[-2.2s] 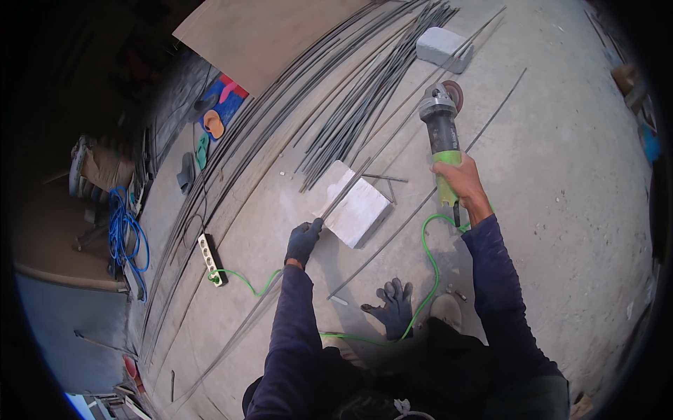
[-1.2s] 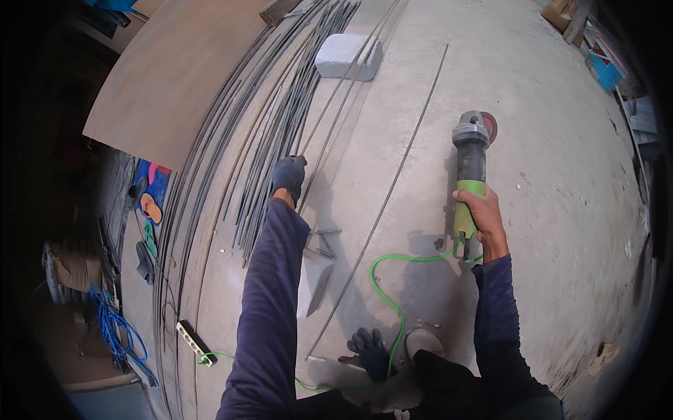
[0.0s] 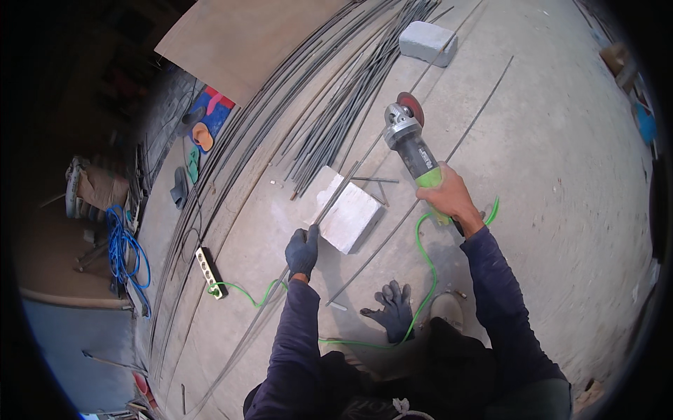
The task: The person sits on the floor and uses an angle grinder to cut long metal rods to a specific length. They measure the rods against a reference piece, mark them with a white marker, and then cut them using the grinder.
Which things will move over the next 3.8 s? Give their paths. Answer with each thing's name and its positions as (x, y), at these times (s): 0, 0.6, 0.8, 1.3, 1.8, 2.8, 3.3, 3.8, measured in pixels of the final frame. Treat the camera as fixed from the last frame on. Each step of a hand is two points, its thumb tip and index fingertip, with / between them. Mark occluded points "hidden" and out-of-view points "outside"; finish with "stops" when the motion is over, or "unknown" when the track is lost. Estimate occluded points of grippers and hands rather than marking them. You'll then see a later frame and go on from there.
green and black angle grinder: (416, 155) (371, 184) (391, 170) (380, 179) (360, 188) stops
long steel rod: (258, 312) (252, 322) (240, 311) (248, 316) stops
long steel rod: (274, 293) (306, 239) (298, 250) (271, 297) (268, 301) stops
left hand: (314, 226)/(308, 238) (306, 221)/(306, 233) (289, 209)/(287, 216) (318, 220)/(310, 232) stops
right hand: (421, 192)/(432, 175) (387, 221)/(399, 194) (400, 209)/(414, 185) (395, 216)/(407, 188) (379, 222)/(388, 195) (383, 221)/(391, 198) stops

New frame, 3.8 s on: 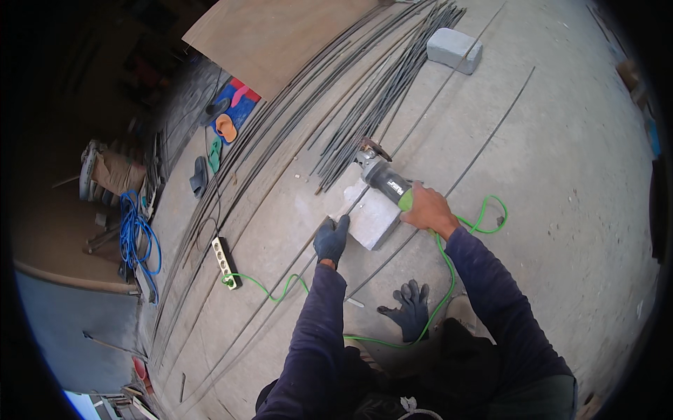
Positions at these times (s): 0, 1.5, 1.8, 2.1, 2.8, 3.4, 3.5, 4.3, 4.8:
green and black angle grinder: (388, 184) (388, 183) (389, 183) (389, 183) (391, 182) (391, 183) (392, 182) (455, 169) (510, 189)
long steel rod: (284, 297) (283, 297) (282, 299) (283, 300) (283, 300) (283, 300) (283, 300) (312, 273) (312, 273)
left hand: (345, 217)/(337, 229) (346, 217)/(338, 229) (346, 217)/(338, 230) (346, 216)/(339, 230) (348, 217)/(339, 227) (347, 217)/(339, 228) (347, 217)/(339, 228) (460, 227)/(445, 214) (472, 246)/(462, 233)
right hand: (407, 215)/(417, 194) (405, 216)/(417, 190) (405, 216)/(418, 188) (406, 216)/(419, 188) (408, 215)/(419, 190) (407, 215)/(419, 189) (406, 214)/(418, 190) (447, 181)/(449, 179) (501, 199)/(501, 200)

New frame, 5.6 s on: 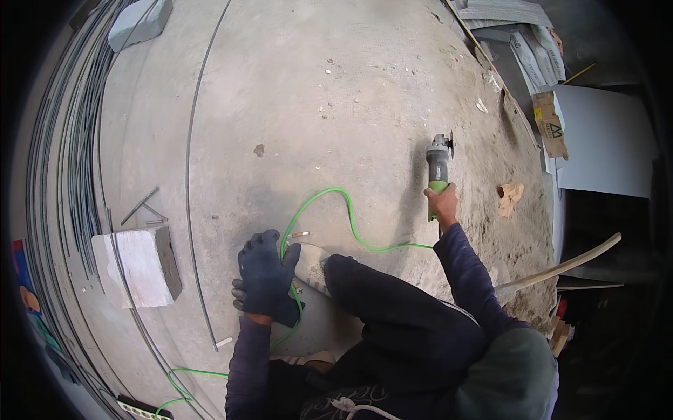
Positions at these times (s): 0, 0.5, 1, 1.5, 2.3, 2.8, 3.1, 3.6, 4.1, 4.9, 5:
green and black angle grinder: (439, 173) (419, 163) (413, 164) stops
short steel rod: (188, 168) (188, 168) (188, 168) (188, 168) (188, 168) (188, 168) (188, 168) (188, 168) (193, 150) (181, 178) (176, 183)
cut steel rod: (113, 64) (113, 64) (113, 64) (113, 64) (113, 64) (113, 64) (113, 64) (106, 75) (128, 115) (145, 158) (142, 164)
long steel rod: (147, 336) (147, 336) (147, 336) (147, 336) (179, 394) outside (206, 412) stops
left hand: (295, 249)/(274, 237) (295, 281)/(283, 280) (278, 323)/(271, 320) (176, 261)/(159, 251) (151, 319)/(149, 325) (124, 323)/(127, 326) (122, 309)/(122, 310) (90, 133)/(80, 135) (139, 190)/(144, 193) (207, 304)/(217, 304) (204, 305)/(216, 306)
right hand: (425, 189)/(444, 186) (402, 180)/(429, 178) (394, 170)/(420, 164) (211, 174)/(223, 173) (196, 238)/(208, 236) (217, 225)/(231, 224) (226, 219)/(242, 220) (196, 181)/(212, 183) (195, 165)/(203, 171) (174, 167)/(176, 170) (169, 168)/(171, 171)

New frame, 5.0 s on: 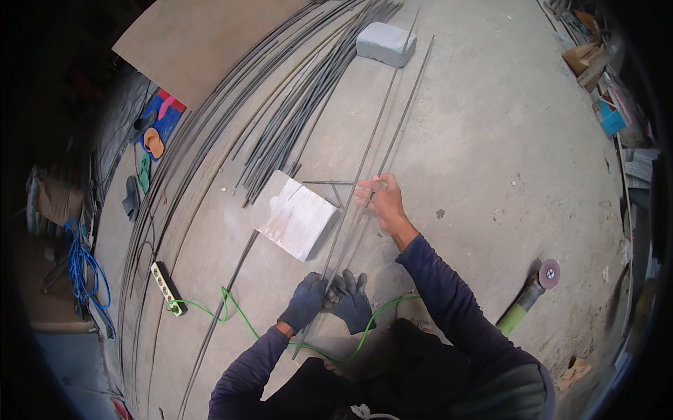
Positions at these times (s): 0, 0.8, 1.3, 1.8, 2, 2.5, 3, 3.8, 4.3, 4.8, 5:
short steel rod: (374, 191) (346, 204) (290, 244) (275, 279) (265, 295) (259, 306) (257, 310) stops
cut steel rod: (363, 161) (347, 178) (288, 230) (264, 274) (252, 300) (247, 313) stops
left hand: (324, 280)/(330, 288) (306, 296)/(301, 305) (253, 344)/(245, 353) (237, 371)/(237, 376) (236, 357)/(235, 357) (251, 334)/(248, 334) (249, 332)/(250, 335) (249, 331)/(251, 333) (250, 333)/(251, 335) (254, 335)/(244, 330) (258, 335)/(245, 329)
right hand: (373, 177)/(372, 180) (340, 187)/(335, 193) (298, 253)/(309, 249) (288, 277)/(265, 258) (284, 276)/(283, 260) (273, 273)/(284, 261) (266, 284)/(275, 274) (265, 283)/(274, 272) (269, 285)/(274, 275) (275, 283)/(276, 275) (280, 287)/(276, 279)

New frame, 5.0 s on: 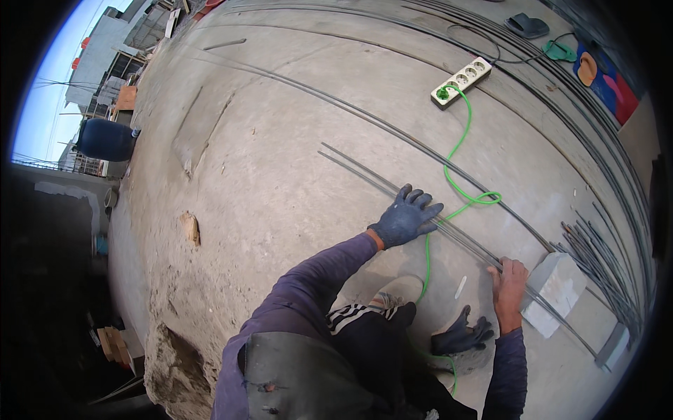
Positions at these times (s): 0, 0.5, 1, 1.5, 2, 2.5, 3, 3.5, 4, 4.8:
short steel rod: (474, 251) (486, 265) (508, 286) (483, 256) (476, 250) (475, 251) (474, 249) (475, 250) (488, 264) (478, 233)
cut steel rod: (480, 248) (495, 267) (519, 291) (489, 258) (480, 250) (480, 249) (479, 248) (480, 250) (495, 265) (494, 246)
left hand: (434, 227)/(438, 206) (424, 221)/(431, 201) (417, 214)/(424, 198) (431, 222)/(428, 206) (438, 227)/(433, 210) (437, 225)/(434, 209) (438, 226)/(433, 209) (436, 226)/(429, 211) (422, 217)/(417, 205) (351, 155)/(350, 147)
right hand: (492, 267)/(501, 265) (484, 266)/(495, 261) (475, 264)/(486, 260) (486, 264)/(498, 264) (499, 259)/(505, 268) (501, 261)/(509, 269) (501, 261)/(508, 270) (500, 263)/(507, 269) (504, 273)/(512, 277) (430, 201)/(438, 201)

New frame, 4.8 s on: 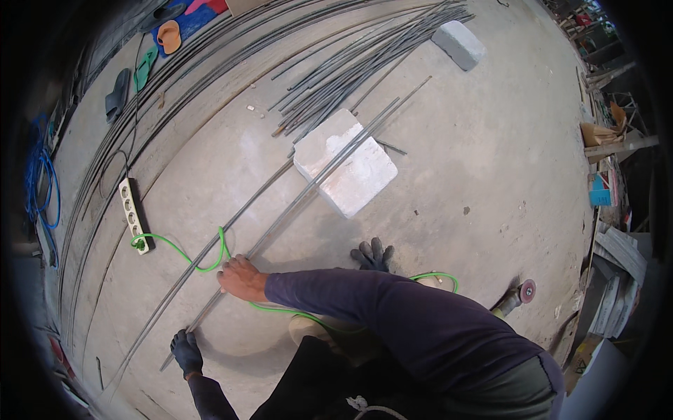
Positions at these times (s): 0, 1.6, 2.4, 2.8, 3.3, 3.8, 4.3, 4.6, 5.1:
green and black angle grinder: (511, 300) (511, 300) (504, 307) (532, 284) (512, 208) (491, 199) (424, 183) (383, 172) (395, 161)
short steel rod: (282, 219) (290, 211) (267, 235) (267, 235) (267, 235) (267, 235) (267, 235) (267, 235) (274, 226)
cut steel rod: (297, 207) (312, 195) (293, 209) stops
left hand: (190, 335)/(185, 331) (180, 323)/(160, 315) (360, 216)/(372, 180) (471, 278)/(471, 260) (492, 255)/(481, 244) (471, 245)/(456, 247) (443, 189)/(432, 187) (394, 172)/(382, 168) (352, 160)/(337, 166)
right hand: (226, 289)/(229, 279) (273, 274)/(276, 241) (485, 307)/(491, 323) (522, 289)/(514, 289) (506, 210)/(496, 207) (474, 212)/(470, 209) (429, 237)/(437, 207) (392, 231)/(407, 190) (393, 210)/(403, 177)

